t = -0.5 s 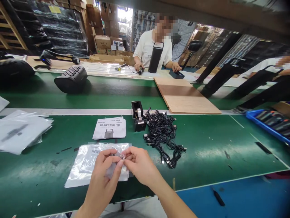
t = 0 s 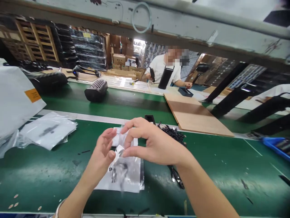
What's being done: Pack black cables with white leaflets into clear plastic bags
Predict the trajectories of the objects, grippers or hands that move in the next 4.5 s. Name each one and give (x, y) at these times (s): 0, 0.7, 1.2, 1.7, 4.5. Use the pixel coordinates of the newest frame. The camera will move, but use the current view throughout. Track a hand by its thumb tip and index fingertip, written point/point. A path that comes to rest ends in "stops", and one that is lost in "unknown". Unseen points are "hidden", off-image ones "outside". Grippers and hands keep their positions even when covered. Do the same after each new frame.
clear plastic bag: (120, 170) (129, 161) (130, 165) (129, 163) hidden
white printed leaflet: (120, 168) (129, 164) (131, 163) (130, 160) hidden
left hand: (113, 150)/(115, 131) (124, 153)/(125, 152) (114, 146)/(121, 140) (127, 151)/(125, 157) (104, 202)/(110, 193)
right hand: (122, 157)/(127, 157) (141, 150)/(136, 152) (148, 153)/(139, 157) (154, 129)/(155, 134) (128, 150)/(125, 144)

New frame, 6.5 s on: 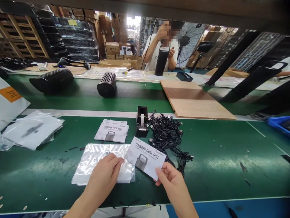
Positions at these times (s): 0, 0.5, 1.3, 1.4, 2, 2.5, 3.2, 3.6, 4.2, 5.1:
white printed leaflet: (145, 159) (143, 168) (138, 171) (132, 168) (139, 165) (137, 162) (134, 158) (134, 158) (129, 161) (105, 162)
left hand: (121, 161)/(124, 166) (122, 164)/(123, 165) (124, 167)/(123, 170) (123, 167)/(122, 171) (119, 167)/(123, 162) (129, 185)/(131, 159) (128, 180)/(128, 156) (127, 179)/(124, 153) (128, 180)/(130, 159) (125, 165)/(126, 170)
right hand: (155, 165)/(155, 170) (154, 175)/(155, 181) (149, 172)/(150, 182) (144, 169)/(146, 177) (154, 162)/(157, 170) (151, 163)/(153, 170) (141, 176)/(140, 177) (132, 175)/(130, 184) (145, 164)/(146, 165) (125, 163)/(122, 164)

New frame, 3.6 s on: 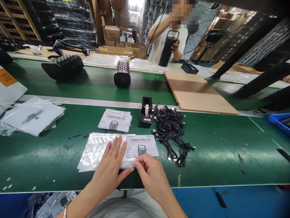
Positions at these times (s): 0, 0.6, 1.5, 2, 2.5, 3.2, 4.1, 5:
clear plastic bag: (109, 152) (109, 152) (109, 152) (109, 151) (108, 152) (85, 161) (117, 146) (119, 143)
white printed leaflet: (141, 147) (135, 149) (112, 149) (111, 149) (113, 149) (66, 165) (113, 147) (116, 141)
coiled black cable: hidden hidden (174, 153) (161, 154) (130, 150) hidden (111, 154) (116, 154)
left hand: (131, 166)/(129, 142) (132, 167)/(134, 148) (131, 153)/(131, 157) (130, 152)/(128, 156) (128, 154)/(129, 157) (81, 143)/(98, 116) (110, 137)/(115, 135) (113, 135)/(117, 133)
right hand: (137, 162)/(135, 170) (149, 152)/(150, 153) (130, 151)/(126, 152) (162, 157)/(162, 157) (134, 152)/(130, 149) (68, 156)/(47, 142) (132, 135)/(124, 132) (145, 113)/(145, 118)

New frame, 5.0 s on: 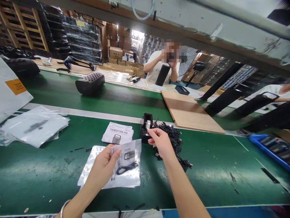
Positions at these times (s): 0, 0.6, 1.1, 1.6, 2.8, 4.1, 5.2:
clear plastic bag: (110, 170) (110, 170) (110, 170) (110, 170) (110, 170) (115, 165) (115, 166)
white printed leaflet: (118, 134) (118, 134) (118, 134) (117, 135) (115, 139) (158, 166) (138, 171)
right hand: (150, 129)/(149, 133) (132, 152)/(133, 160) (124, 153)/(124, 145) (121, 145)/(122, 140) (127, 140)/(123, 139) (168, 170)/(164, 164) (154, 179)/(148, 187)

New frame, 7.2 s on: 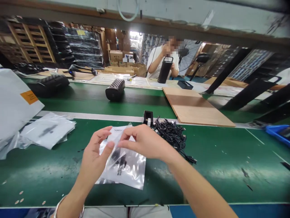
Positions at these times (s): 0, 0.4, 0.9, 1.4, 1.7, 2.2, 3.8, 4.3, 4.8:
clear plastic bag: (113, 156) (122, 177) (125, 162) (129, 161) (128, 159) (125, 159) hidden hidden hidden
white printed leaflet: (114, 156) (121, 172) (125, 163) (129, 161) (127, 157) (124, 157) hidden hidden hidden
coiled black cable: (116, 159) hidden (118, 171) (131, 162) (131, 162) (124, 161) hidden hidden hidden
clear plastic bag: hidden hidden hidden hidden (112, 163) (112, 163) (112, 163) (112, 163) (119, 160)
white printed leaflet: (122, 135) (122, 135) (122, 135) (122, 135) (122, 135) (122, 135) (120, 135) (118, 143) (164, 161)
left hand: (114, 141)/(112, 134) (122, 155)/(124, 146) (122, 149)/(125, 152) (120, 145)/(124, 144) (126, 150)/(125, 154) (124, 148)/(125, 148) unknown
right hand: (118, 147)/(121, 151) (128, 159)/(128, 165) (138, 155)/(138, 144) (146, 152)/(137, 154) (152, 130)/(152, 130) (147, 135)/(147, 140) (123, 138)/(123, 136) (125, 147)/(126, 137) (173, 164)/(170, 158)

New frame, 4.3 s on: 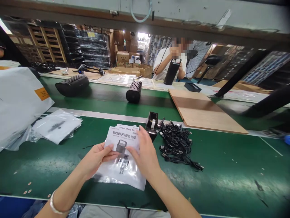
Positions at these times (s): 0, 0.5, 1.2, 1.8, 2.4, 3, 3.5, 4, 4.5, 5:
clear plastic bag: (121, 168) (120, 160) (120, 161) (119, 162) (119, 162) (112, 165) (111, 164) (111, 167) (115, 166) (117, 164)
white printed leaflet: (122, 142) (169, 164) (165, 167) (166, 169) (158, 186) (148, 183) (137, 168) (116, 161) (117, 159) (120, 158)
coiled black cable: hidden hidden hidden hidden hidden hidden hidden (178, 154) (163, 159) (140, 165)
coiled black cable: hidden hidden hidden hidden hidden hidden hidden (170, 153) (147, 151) (148, 151)
left hand: (116, 144)/(120, 144) (143, 168)/(139, 170) (137, 164)/(136, 172) (138, 166)/(136, 173) (135, 168)/(135, 161) (130, 169)/(130, 163) (132, 168)/(131, 171) (133, 164)/(130, 166) (135, 163)/(134, 168) (131, 164)/(130, 164)
right hand: (129, 147)/(130, 137) (178, 168)/(174, 162) (174, 170)/(170, 163) (175, 173)/(172, 166) (165, 184)/(162, 184) (156, 179)/(153, 179) (149, 171)/(150, 173) (177, 158)/(176, 152) (163, 165)/(157, 160) (143, 167)/(140, 165)

